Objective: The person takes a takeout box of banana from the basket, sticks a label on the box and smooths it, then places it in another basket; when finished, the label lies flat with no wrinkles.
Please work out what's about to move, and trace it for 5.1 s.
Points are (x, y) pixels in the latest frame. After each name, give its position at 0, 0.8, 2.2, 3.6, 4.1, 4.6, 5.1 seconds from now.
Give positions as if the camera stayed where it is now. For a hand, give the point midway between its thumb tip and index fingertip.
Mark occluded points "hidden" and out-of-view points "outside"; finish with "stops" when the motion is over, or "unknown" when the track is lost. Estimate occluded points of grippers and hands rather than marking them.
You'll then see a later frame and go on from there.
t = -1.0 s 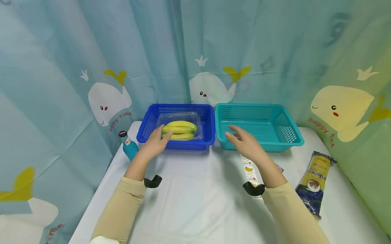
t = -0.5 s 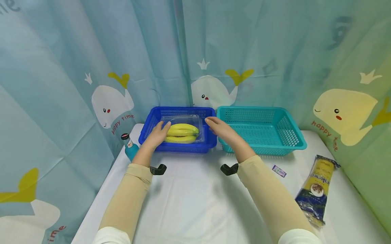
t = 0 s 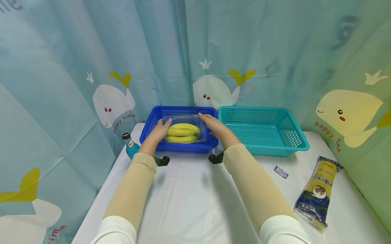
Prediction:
clear plastic box of bananas: (183, 129) (183, 130) (187, 122) (211, 160) (213, 172) (212, 174) (211, 175)
left hand: (173, 119) (171, 120) (174, 110) (192, 144) (196, 156) (196, 160) (195, 161)

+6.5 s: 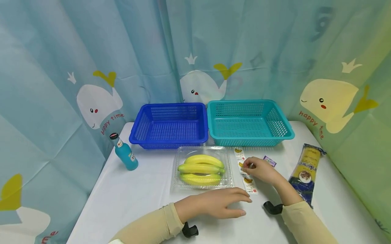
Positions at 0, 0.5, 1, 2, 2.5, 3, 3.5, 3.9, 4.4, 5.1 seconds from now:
white banana label sticker: (243, 167) (243, 167) (243, 167) (242, 167) (242, 167) (242, 165) (245, 161) (248, 156) (245, 156) (246, 153)
right hand: (251, 169) (250, 173) (250, 173) (250, 171) (250, 172) (253, 165) (257, 158) (258, 156) (255, 155) (253, 153)

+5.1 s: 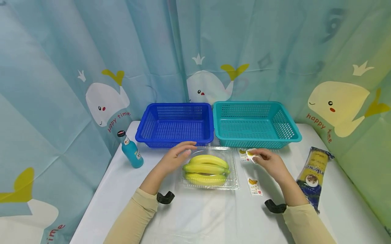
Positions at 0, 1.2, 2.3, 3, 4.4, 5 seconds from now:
white banana label sticker: (252, 155) (220, 148) (207, 160) stops
left hand: (202, 150) (191, 151) stops
right hand: (259, 155) (227, 149) (214, 160) (212, 161) (234, 152) (244, 153)

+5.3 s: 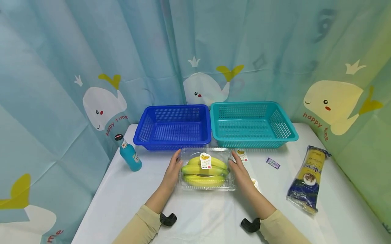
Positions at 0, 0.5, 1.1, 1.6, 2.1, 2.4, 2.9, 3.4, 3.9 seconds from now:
clear plastic box of bananas: (206, 169) (206, 170) (212, 161) (225, 141) (234, 128) (238, 122) (242, 118) (243, 121) (243, 126)
white banana label sticker: (206, 161) (207, 161) (212, 153) (226, 132) (235, 119) (239, 113) (243, 108) (244, 113) (244, 118)
left hand: (188, 154) (188, 155) (192, 147) (204, 125) (213, 114) (216, 110) (225, 112) (230, 113) (235, 117)
right hand: (239, 155) (238, 154) (247, 145) (263, 125) (273, 116) (277, 112) (282, 111) (278, 116) (275, 114)

